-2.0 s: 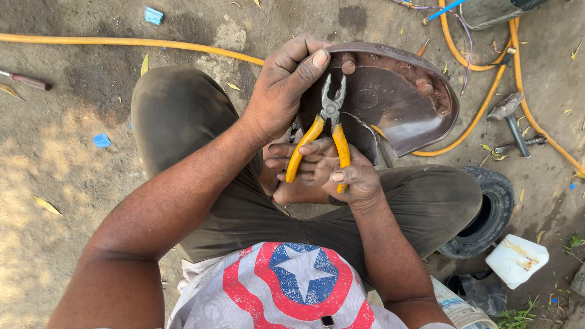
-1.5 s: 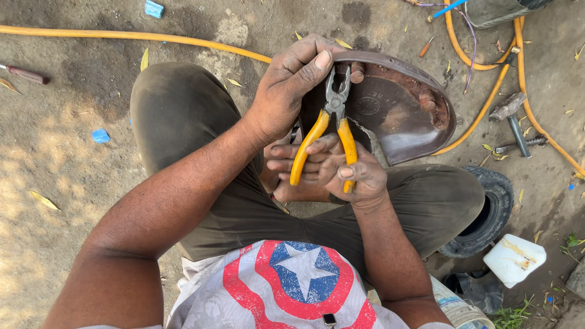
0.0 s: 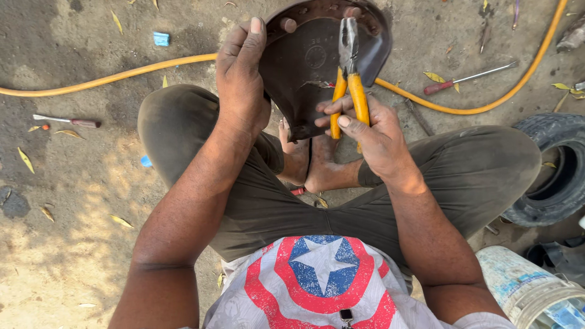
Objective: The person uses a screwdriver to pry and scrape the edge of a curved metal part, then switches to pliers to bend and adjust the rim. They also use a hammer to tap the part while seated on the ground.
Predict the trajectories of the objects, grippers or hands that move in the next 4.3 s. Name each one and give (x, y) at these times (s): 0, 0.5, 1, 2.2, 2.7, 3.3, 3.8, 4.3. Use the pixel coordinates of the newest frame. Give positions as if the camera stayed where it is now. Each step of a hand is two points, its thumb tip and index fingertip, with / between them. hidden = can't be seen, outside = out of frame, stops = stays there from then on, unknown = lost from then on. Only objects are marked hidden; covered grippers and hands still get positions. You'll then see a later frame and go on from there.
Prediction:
cracked brown bicycle seat shell: (318, 64) (337, 69) (342, 89) (344, 105) (348, 89) (325, 85) (350, 88) (351, 97)
yellow-handled pliers: (348, 75) (314, 108) (303, 117) (325, 119) (323, 106) (449, 75) (321, 109) (331, 105)
left hand: (252, 25)/(272, 28) (272, 33)/(292, 19) (289, 42)/(306, 32) (319, 92)/(331, 63) (339, 91)/(335, 51) (281, 29)/(313, 43) (293, 35)/(309, 61) (313, 55)/(328, 53)
right hand: (342, 119)/(330, 111) (327, 151)/(307, 135) (331, 152)/(306, 149) (355, 145)/(347, 165) (317, 132)/(327, 134) (388, 129)/(393, 88) (334, 166)/(305, 137) (352, 126)/(344, 144)

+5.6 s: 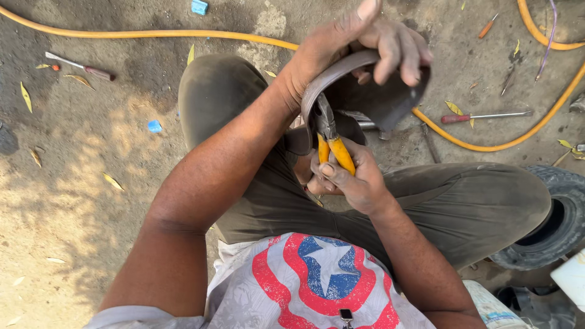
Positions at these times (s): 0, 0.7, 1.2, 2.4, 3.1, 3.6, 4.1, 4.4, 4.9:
cracked brown bicycle seat shell: (361, 93) (392, 95) (400, 98) (396, 98) (413, 95) (420, 101) (421, 126) (423, 126) (407, 80)
yellow-handled pliers: (330, 135) (342, 114) (371, 102) (373, 109) (382, 104) (382, 110) (379, 126) (375, 126) (371, 106)
left hand: outside/(371, 86) (354, 53)/(398, 45) (383, 77)/(395, 52) (383, 82)/(396, 51) (375, 68)/(394, 34) (385, 86)/(403, 42) (383, 99)/(404, 62) (388, 109)/(400, 64) (353, 29)/(372, 29)
right hand: (323, 167)/(321, 161) (331, 141)/(335, 136) (361, 150)/(347, 124) (380, 158)/(351, 125) (393, 145)/(359, 132) (394, 138)/(368, 159) (379, 158)/(339, 136) (371, 154)/(349, 148) (358, 157)/(346, 135)

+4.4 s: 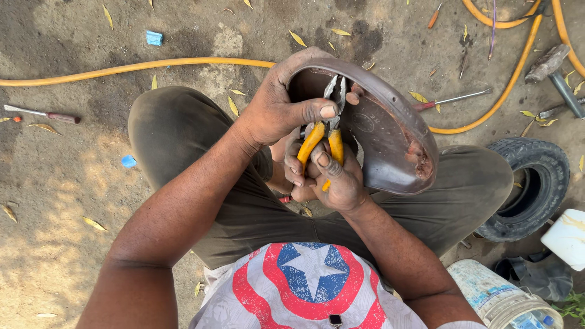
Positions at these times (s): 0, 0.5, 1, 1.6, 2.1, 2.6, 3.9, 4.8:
cracked brown bicycle seat shell: (370, 123) (349, 82) (346, 82) (332, 71) (322, 63) (323, 64) (334, 61) (327, 100)
yellow-handled pliers: (327, 130) (321, 112) (349, 104) (340, 104) (361, 97) (370, 98) (379, 88) (327, 115)
left hand: (333, 112)/(340, 68) (288, 43)/(308, 40) (288, 45)/(311, 38) (280, 42)/(285, 38) (256, 34)/(266, 26) (254, 35)/(266, 24) (260, 37)/(277, 16) (327, 85)/(315, 69)
right hand: (326, 157)/(308, 155) (318, 162)/(303, 142) (355, 145)/(338, 147) (341, 155)/(318, 135) (355, 142)/(330, 124) (377, 132)/(359, 152) (381, 136)/(351, 126) (335, 144)/(332, 158)

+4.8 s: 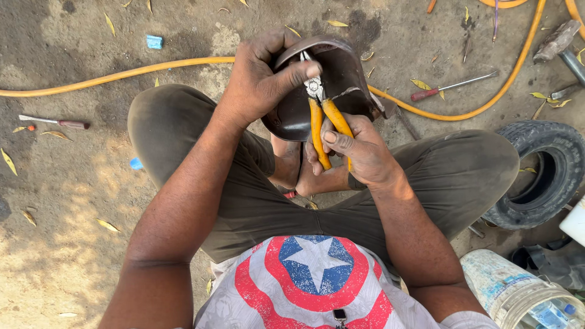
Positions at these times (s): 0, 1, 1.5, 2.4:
cracked brown bicycle seat shell: (322, 90) (309, 83) (312, 86) (309, 81)
yellow-handled pliers: (321, 104) (326, 96) (330, 93) (333, 94)
left hand: (320, 74)/(308, 59) (304, 58)/(302, 30) (314, 71)/(306, 32) (317, 74)/(304, 29)
right hand: (330, 133)/(329, 148) (332, 132)/(312, 124) (343, 122)/(329, 133) (350, 116)/(327, 128)

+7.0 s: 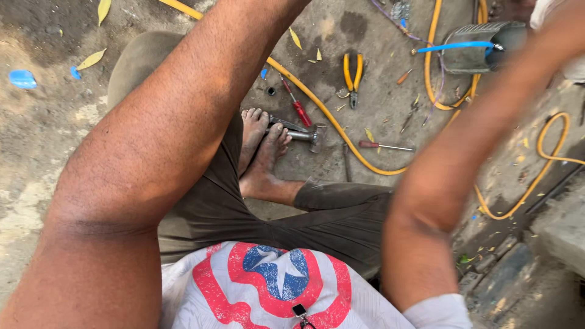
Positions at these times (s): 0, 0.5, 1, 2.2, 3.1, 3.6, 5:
cracked brown bicycle seat shell: hidden (332, 55) (472, 57) (443, 85) (397, 35) (390, 57) (317, 224)
screwdriver with bright red handle and red-sleeved shaft: (296, 103) (296, 103) (296, 103) (296, 103) (296, 103) (299, 106) (390, 242)

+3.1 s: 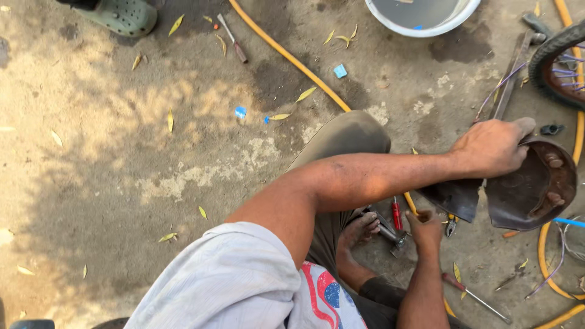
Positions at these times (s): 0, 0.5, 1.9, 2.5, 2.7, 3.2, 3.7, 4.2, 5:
cracked brown bicycle seat shell: (516, 186) (505, 200) (381, 316) outside outside outside outside outside outside
screwdriver with bright red handle and red-sleeved shaft: (396, 210) (397, 211) outside outside outside outside outside outside outside
left hand: (530, 150)/(535, 132) (507, 165)/(523, 152) (415, 306)/(425, 295) (414, 313)/(427, 307) (417, 318)/(426, 309) (416, 314)/(428, 311) (415, 313)/(424, 309) outside/(424, 326) (408, 328)/(417, 320)
right hand: (403, 205)/(416, 205) (388, 210)/(400, 207) outside outside outside outside outside outside outside

